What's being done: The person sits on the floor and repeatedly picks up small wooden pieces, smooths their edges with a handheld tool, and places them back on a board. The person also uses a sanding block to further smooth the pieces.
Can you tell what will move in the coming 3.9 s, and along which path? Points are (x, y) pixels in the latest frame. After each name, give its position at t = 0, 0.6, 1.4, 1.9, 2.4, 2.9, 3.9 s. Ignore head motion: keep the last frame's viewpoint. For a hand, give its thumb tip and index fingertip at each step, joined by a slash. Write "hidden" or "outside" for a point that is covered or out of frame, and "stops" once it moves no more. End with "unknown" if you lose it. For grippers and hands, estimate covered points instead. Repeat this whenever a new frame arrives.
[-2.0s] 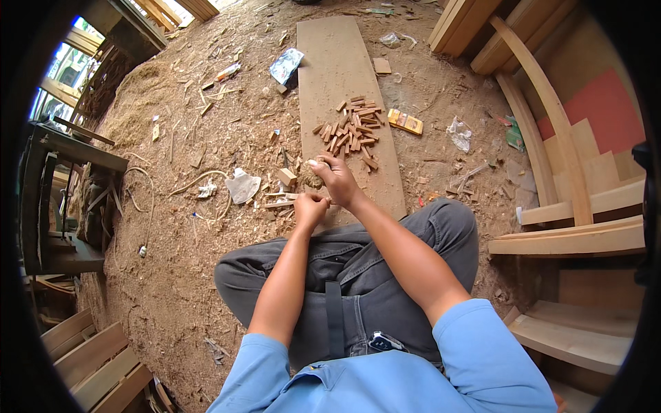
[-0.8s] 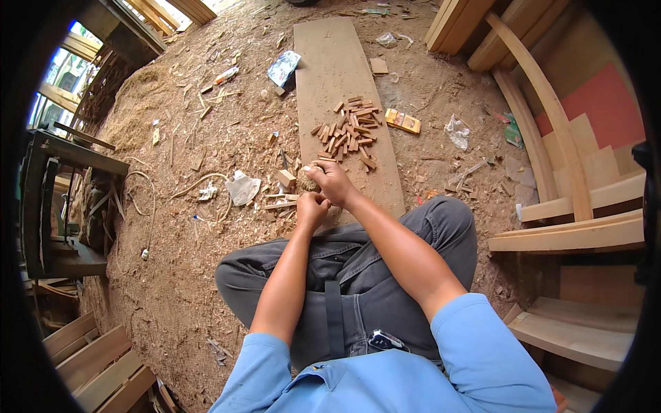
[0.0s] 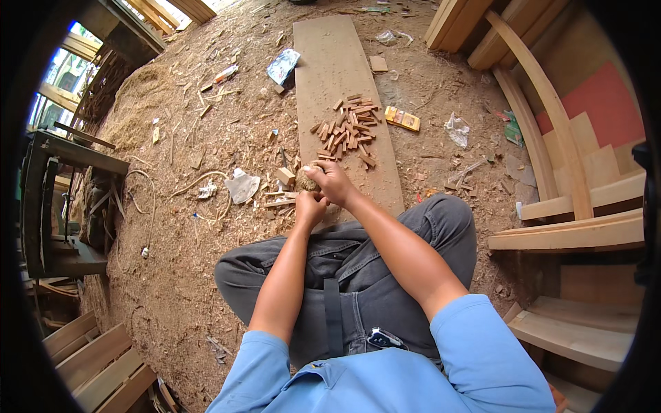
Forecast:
chisel with a worn wooden handle: (311, 184) (309, 183) (316, 173) (342, 167) (364, 205) (345, 206) (359, 233)
small wooden peg: hidden hidden (322, 193) (287, 155) (258, 156) (246, 162) (261, 159)
left hand: (326, 200)/(324, 199) (326, 200)/(323, 199) (319, 191)/(317, 190) (280, 160)/(282, 158) (247, 162)/(246, 154) (234, 164)/(232, 150) (257, 169)/(253, 156)
right hand: (306, 168)/(305, 173) (304, 170)/(305, 174) (312, 157)/(311, 159) (335, 143)/(345, 144) (357, 206)/(363, 190) (343, 219)/(331, 178) (348, 215)/(334, 190)

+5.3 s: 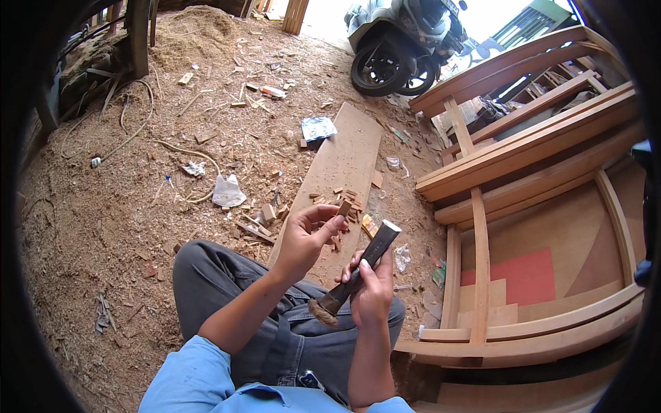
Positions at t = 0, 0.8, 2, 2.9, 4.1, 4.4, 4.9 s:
chisel with a worn wooden handle: (358, 273) (342, 272) (336, 262) (334, 256) stops
small wooden peg: (344, 210) (339, 210) (328, 203) (324, 204) (321, 204) (321, 200) (324, 214)
left hand: (341, 219)/(343, 213) (336, 218)/(339, 208) (325, 210)/(327, 202) (323, 213)/(327, 205) (316, 208)/(323, 205) (316, 207)/(324, 205) (325, 218)/(328, 213)
right hand: (366, 257)/(376, 232) (336, 260)/(342, 231) (334, 245)/(340, 221) (330, 236)/(333, 213) (325, 243)/(333, 216) (323, 236)/(328, 213) (349, 211)/(360, 191)

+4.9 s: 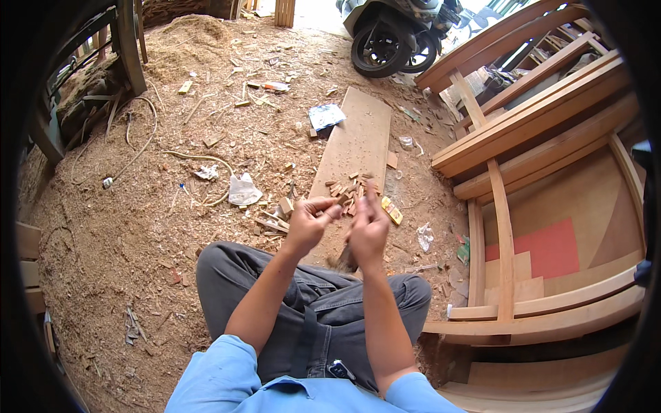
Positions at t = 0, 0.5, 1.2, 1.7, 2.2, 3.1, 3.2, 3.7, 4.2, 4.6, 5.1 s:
chisel with a worn wooden handle: (354, 240) (363, 264) (362, 267) (360, 250) (367, 235) (348, 219) (348, 219) (345, 233) stops
small wooden peg: (340, 201) (336, 189) (337, 191) (337, 193) (324, 217) (304, 243) (305, 244) (308, 247) (307, 246) (312, 251) (313, 251)
left hand: (341, 205)/(344, 199) (331, 193)/(344, 194) (328, 190)/(344, 189) (327, 191)/(342, 191) (319, 215)/(321, 222) (306, 235)/(301, 238) (306, 235)/(302, 238) (306, 240)/(307, 239) (308, 244)/(306, 243) (311, 249)/(309, 248) (313, 249)/(309, 247)
right hand: (364, 195)/(374, 174) (358, 250)/(365, 224) (361, 273)/(362, 246) (349, 263)/(371, 227) (380, 229)/(363, 220) (340, 221)/(357, 216) (340, 220)/(358, 214) (350, 207)/(346, 211) (345, 211)/(342, 214) (352, 214)/(344, 217) (344, 215)/(336, 221)

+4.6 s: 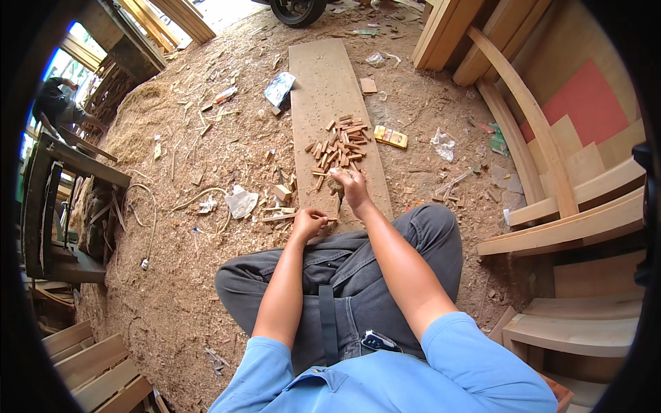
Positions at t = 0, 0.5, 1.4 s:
right hand: (334, 169)/(330, 176) (325, 176)/(323, 185) (319, 181)/(319, 187)

